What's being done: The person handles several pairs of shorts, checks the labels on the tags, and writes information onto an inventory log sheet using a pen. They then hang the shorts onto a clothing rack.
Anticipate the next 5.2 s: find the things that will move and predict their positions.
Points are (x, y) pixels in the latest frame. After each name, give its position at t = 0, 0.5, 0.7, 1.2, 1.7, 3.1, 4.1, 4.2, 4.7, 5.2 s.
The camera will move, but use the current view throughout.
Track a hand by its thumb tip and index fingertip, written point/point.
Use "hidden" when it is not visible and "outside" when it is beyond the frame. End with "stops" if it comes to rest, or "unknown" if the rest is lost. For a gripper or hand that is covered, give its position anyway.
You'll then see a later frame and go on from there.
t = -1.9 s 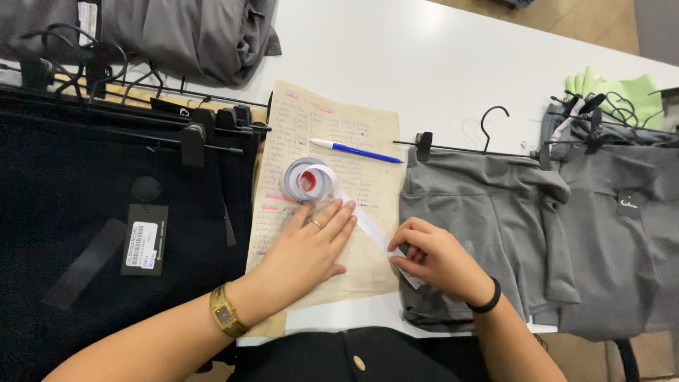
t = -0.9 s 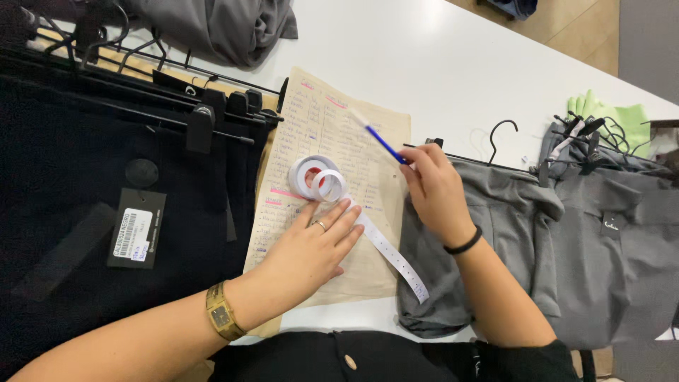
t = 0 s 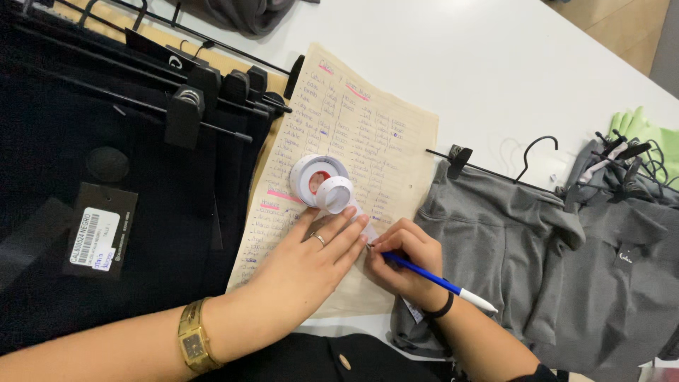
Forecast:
blue pen with white cap: (433, 278) (435, 275) (435, 273) (436, 273) (439, 273) (445, 271) (444, 270) (445, 269) (459, 275) (444, 279)
right hand: (369, 249)/(379, 253) (372, 249)/(381, 252) (371, 248)/(381, 251) (372, 249)/(382, 252) (374, 246)/(383, 251) (381, 240)/(390, 247) (381, 239)/(390, 246) (382, 238)/(390, 246) (389, 245)/(403, 249) (379, 249)/(389, 255)

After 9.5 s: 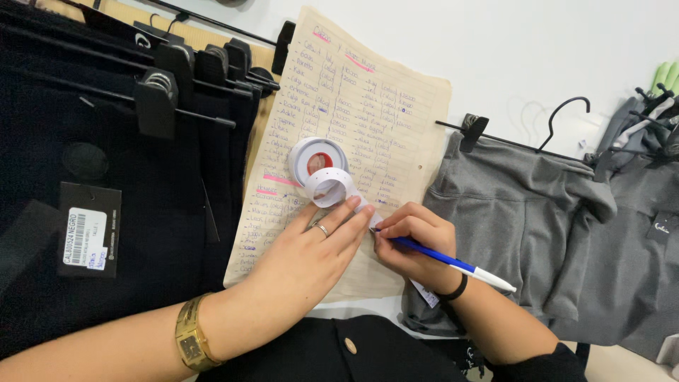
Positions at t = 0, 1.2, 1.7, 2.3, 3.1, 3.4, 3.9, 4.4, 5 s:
right hand: (374, 235)/(385, 239) (376, 233)/(387, 236) (376, 231)/(388, 235) (377, 230)/(389, 233) (380, 226)/(392, 233) (382, 225)/(394, 231) (382, 226)/(397, 232) (377, 236)/(388, 237) (375, 234)/(387, 238)

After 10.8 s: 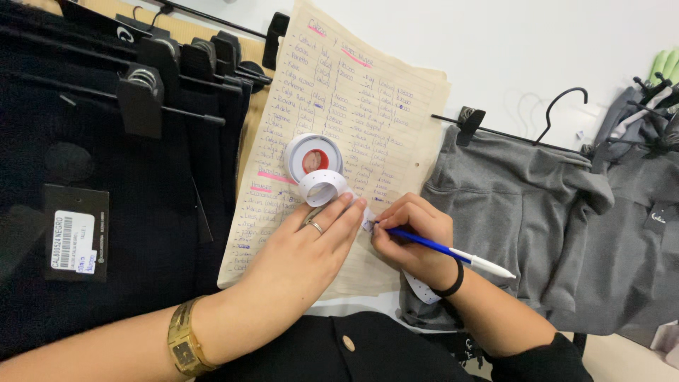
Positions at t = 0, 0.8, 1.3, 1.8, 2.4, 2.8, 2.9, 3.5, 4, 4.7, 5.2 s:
blue pen with white cap: (443, 249) (444, 248) (446, 246) (457, 255) (439, 257) (440, 255) (437, 255) (441, 254) (442, 254) (448, 252) (468, 240)
right hand: (373, 226)/(385, 230) (375, 223)/(386, 228) (375, 221)/(388, 227) (378, 235)/(394, 234) (368, 236)/(381, 239) (370, 236)/(382, 238) (369, 235)/(382, 238) (372, 232)/(384, 236) (373, 229)/(385, 234) (375, 228)/(388, 232) (388, 220)/(400, 225)

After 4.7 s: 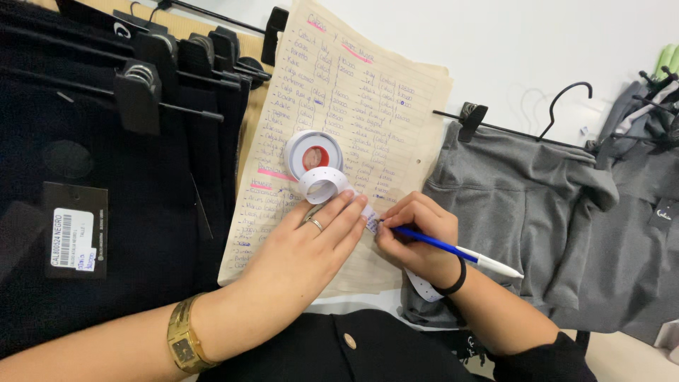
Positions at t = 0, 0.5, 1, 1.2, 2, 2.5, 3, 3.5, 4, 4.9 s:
blue pen with white cap: (451, 248) (471, 237) (404, 161) (367, 188) stops
left hand: (343, 248)/(361, 219) (343, 249)/(361, 218) (341, 237)/(360, 211) (333, 234)/(351, 212) (367, 259)/(379, 247) (365, 258)/(382, 244) (353, 249)/(375, 236) (353, 246)/(369, 232) (374, 285)/(385, 257) (379, 277)/(371, 274)
right hand: (377, 225)/(390, 228) (390, 216)/(402, 222) (397, 216)/(407, 176) (391, 226)/(403, 198) (371, 267)/(379, 244) (381, 278)/(390, 266) (387, 278)/(389, 269) (379, 272)/(384, 268) (388, 266)/(391, 266) (402, 276)/(424, 247)

